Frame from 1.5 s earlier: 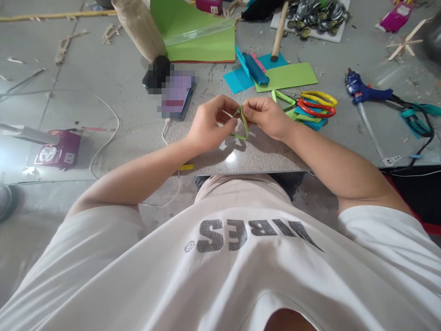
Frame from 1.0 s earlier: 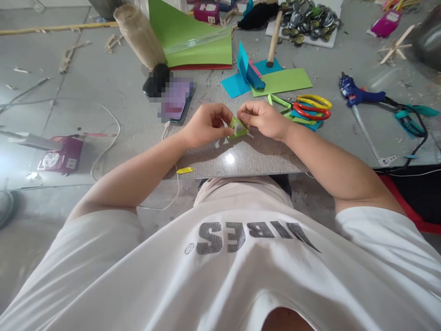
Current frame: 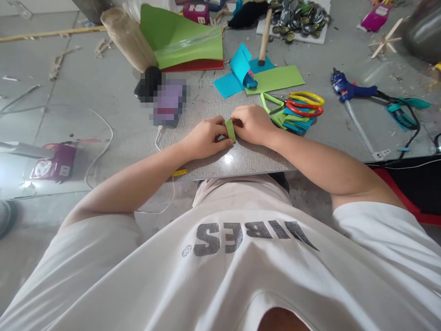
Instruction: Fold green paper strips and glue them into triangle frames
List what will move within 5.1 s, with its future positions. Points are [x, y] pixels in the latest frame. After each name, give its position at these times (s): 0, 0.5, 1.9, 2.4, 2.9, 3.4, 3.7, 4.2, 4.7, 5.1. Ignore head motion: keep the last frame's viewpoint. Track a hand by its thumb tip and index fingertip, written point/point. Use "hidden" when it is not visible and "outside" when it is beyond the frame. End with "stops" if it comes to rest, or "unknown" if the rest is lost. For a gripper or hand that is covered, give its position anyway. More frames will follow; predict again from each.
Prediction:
green paper triangle frame: [230, 130] [227, 127] [217, 134] [215, 126] [206, 124] [207, 124] [207, 130] [214, 122] [211, 115] [207, 113]
green paper triangle frame: [271, 104] [256, 101] [235, 126] [238, 113] [238, 119] [239, 123] [236, 119] [234, 121] [241, 118] [240, 119]
left hand: [231, 142]/[228, 144] [228, 140]/[223, 141] [219, 123]/[223, 123] [201, 129]/[206, 131] [200, 118]/[209, 120] [213, 123]/[208, 117] [224, 118]/[215, 118] [224, 120]/[219, 113] [219, 129]/[220, 113] [218, 128]/[213, 110]
right hand: [229, 125]/[230, 131] [248, 110]/[263, 109] [223, 119]/[236, 119] [236, 113]/[241, 112] [228, 115]/[231, 117] [231, 122]/[231, 122] [229, 121]/[232, 123] [229, 121]/[234, 122] [240, 119]/[239, 120] [238, 120]/[238, 120]

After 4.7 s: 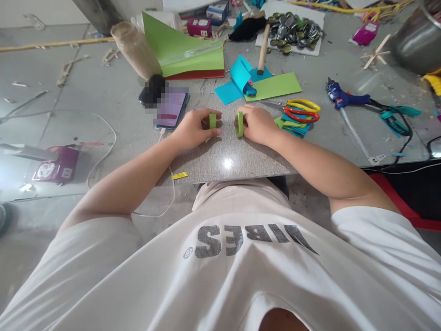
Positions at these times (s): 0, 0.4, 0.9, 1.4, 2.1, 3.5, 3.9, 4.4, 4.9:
green paper triangle frame: [212, 120] [208, 118] [204, 120] [203, 118] [214, 128] [216, 127] stops
green paper triangle frame: [240, 124] [240, 124] [243, 125] [244, 123] [252, 122] [259, 133] stops
folded green paper piece: hidden hidden hidden hidden hidden hidden hidden [310, 114] [265, 90]
left hand: [219, 134]/[220, 119] [218, 133]/[214, 116] [218, 138]/[216, 118] [214, 131]/[211, 115] [220, 143]/[223, 116] [222, 141]/[225, 109] [223, 140]/[225, 109] [223, 141]/[226, 110] [224, 136]/[224, 121]
right hand: [240, 125]/[239, 125] [238, 125]/[238, 126] [241, 125]/[238, 125] [245, 124]/[239, 124] [248, 119]/[245, 123] [302, 120]/[311, 128] [286, 128]/[284, 122] [314, 94]/[312, 102] [268, 80]/[285, 71]

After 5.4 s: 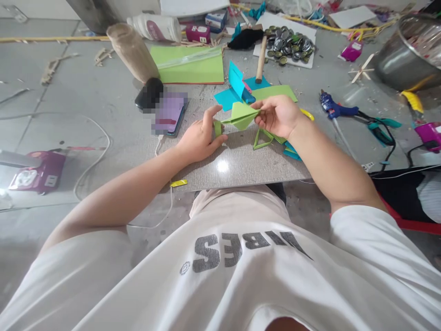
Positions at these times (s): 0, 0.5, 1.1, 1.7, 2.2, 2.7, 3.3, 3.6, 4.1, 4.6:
green paper triangle frame: [218, 129] [217, 137] [217, 139] [218, 135] [215, 135] [211, 130] [211, 133] stops
folded green paper piece: [241, 116] [234, 113] [234, 122] [241, 116] [239, 117] [238, 118] [238, 119] [237, 118] [235, 114] [233, 112]
left hand: [223, 137]/[222, 108] [220, 127]/[214, 131] [222, 128]/[218, 132] [223, 131]/[222, 131] [222, 129]/[219, 132] [221, 130]/[219, 130] [221, 127]/[220, 132] [221, 126]/[219, 131] [216, 117]/[210, 126] [214, 116]/[209, 124]
right hand: [251, 108]/[255, 104] [247, 109]/[245, 108] [232, 128]/[235, 126] [239, 115]/[236, 116] [238, 117]/[234, 117] [237, 118]/[232, 116] [233, 119]/[232, 117] [231, 119]/[232, 116] [260, 134]/[261, 130] [264, 132]/[253, 134]

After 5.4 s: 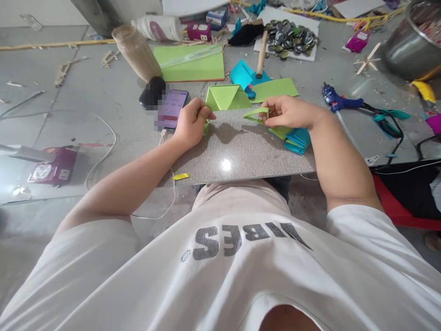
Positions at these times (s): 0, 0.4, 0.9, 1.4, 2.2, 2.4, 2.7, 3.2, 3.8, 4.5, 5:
green paper triangle frame: [207, 128] [207, 127] [207, 127] [206, 126] [206, 127] [207, 128] [206, 128] [205, 127] [207, 125] [204, 125] [248, 128]
green paper triangle frame: [257, 115] [255, 119] [253, 123] [257, 121] [269, 98] [275, 97] [257, 109] [251, 120] [252, 115] [247, 124] [245, 129]
folded green paper piece: [227, 97] [228, 100] [228, 99] [228, 98] [228, 99] [228, 99] [227, 98] [226, 98] [226, 100] [221, 91] [226, 94]
right hand: [253, 129]/[260, 121] [246, 123]/[247, 114] [245, 126]/[245, 118] [246, 118]/[256, 114] [259, 104]/[265, 99] [262, 106]/[271, 103] [247, 119]/[253, 120] [243, 125]/[248, 127] [240, 125]/[245, 124] [245, 125]/[250, 125] [244, 124]/[244, 126]

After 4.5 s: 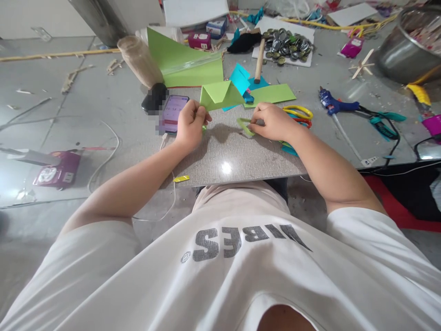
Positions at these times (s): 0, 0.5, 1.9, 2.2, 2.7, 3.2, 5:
folded green paper piece: [220, 96] [225, 99] [306, 136] [296, 141] [292, 139] [292, 139] hidden
red and yellow handled scissors: [296, 116] [296, 116] [296, 116] [295, 117] [295, 115] [295, 121] [295, 127]
left hand: [206, 103]/[199, 116] [210, 103]/[204, 119] [245, 137]/[246, 136] [273, 123]/[285, 120] [278, 118]/[283, 117] [277, 125]/[283, 124] unknown
right hand: [244, 129]/[249, 128] [243, 127]/[243, 129] [315, 134]/[306, 138] [308, 143]/[294, 142] [302, 142]/[289, 142] [299, 146]/[293, 141] [257, 111]/[257, 95]

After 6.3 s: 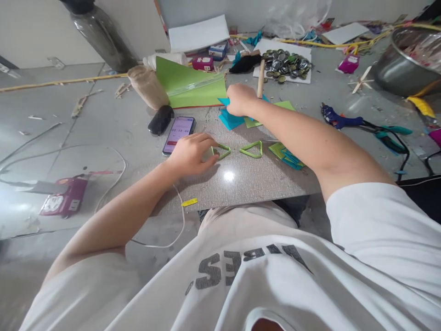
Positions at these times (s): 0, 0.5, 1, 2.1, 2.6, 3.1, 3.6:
blue paper sheet: [230, 115] [240, 23] [264, 121] [247, 142] [261, 165] [243, 174] [241, 153]
left hand: [216, 155]/[218, 150] [209, 155]/[215, 156] [238, 168]/[235, 111] [222, 141]/[213, 138] [232, 142]/[251, 166] [244, 171]/[249, 165] [182, 108]/[181, 127]
right hand: [224, 110]/[226, 106] [227, 21]/[248, 29] [267, 105]/[257, 107] [256, 136]/[255, 130] [254, 155]/[248, 152] [251, 159]/[242, 161] [254, 142]/[247, 143]

